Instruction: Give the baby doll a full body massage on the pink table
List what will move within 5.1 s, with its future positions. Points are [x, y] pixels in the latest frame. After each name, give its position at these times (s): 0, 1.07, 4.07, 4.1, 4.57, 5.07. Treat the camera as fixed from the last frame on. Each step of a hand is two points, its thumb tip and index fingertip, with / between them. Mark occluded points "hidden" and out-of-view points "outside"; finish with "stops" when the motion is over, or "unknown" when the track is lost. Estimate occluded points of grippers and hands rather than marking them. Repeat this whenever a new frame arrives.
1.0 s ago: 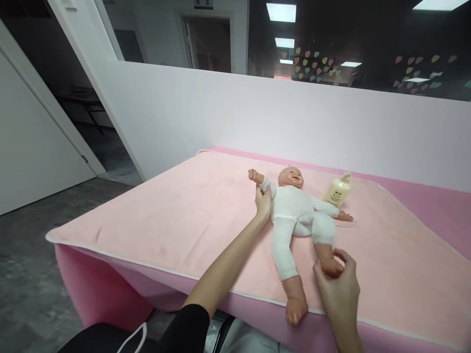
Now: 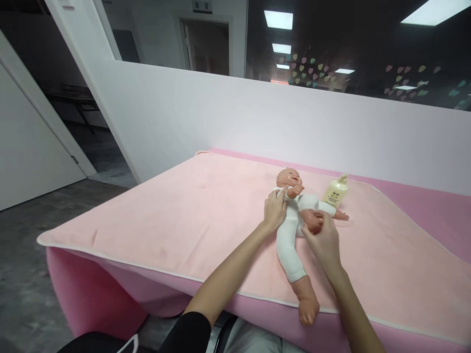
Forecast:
left hand: [285, 200]/[287, 186] [278, 192]/[276, 184] [284, 211]/[285, 205] [284, 211]/[284, 205] [258, 192]/[259, 192] [236, 187]/[240, 187]
right hand: [308, 226]/[313, 216] [334, 280]/[346, 269] unknown

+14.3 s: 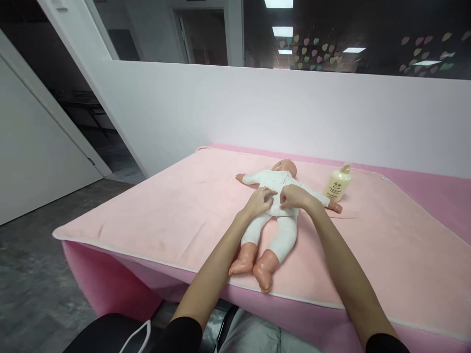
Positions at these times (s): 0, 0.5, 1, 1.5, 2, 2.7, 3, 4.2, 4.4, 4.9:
left hand: [271, 200]/[280, 195] [271, 190]/[274, 180] [272, 193]/[276, 190] [275, 185]/[280, 182] [271, 190]/[277, 188] [270, 193]/[275, 190] stops
right hand: [282, 207]/[281, 206] [282, 198]/[282, 199] [287, 191]/[287, 190] [289, 189]/[287, 190] [290, 186]/[288, 188] [295, 187]/[291, 186] stops

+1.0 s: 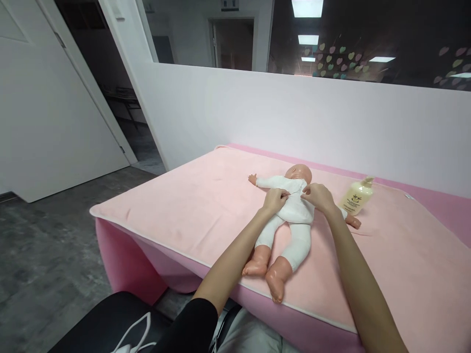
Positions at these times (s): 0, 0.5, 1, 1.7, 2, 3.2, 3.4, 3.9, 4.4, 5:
left hand: [286, 197]/[291, 195] [291, 189]/[295, 186] [286, 194]/[292, 193] stops

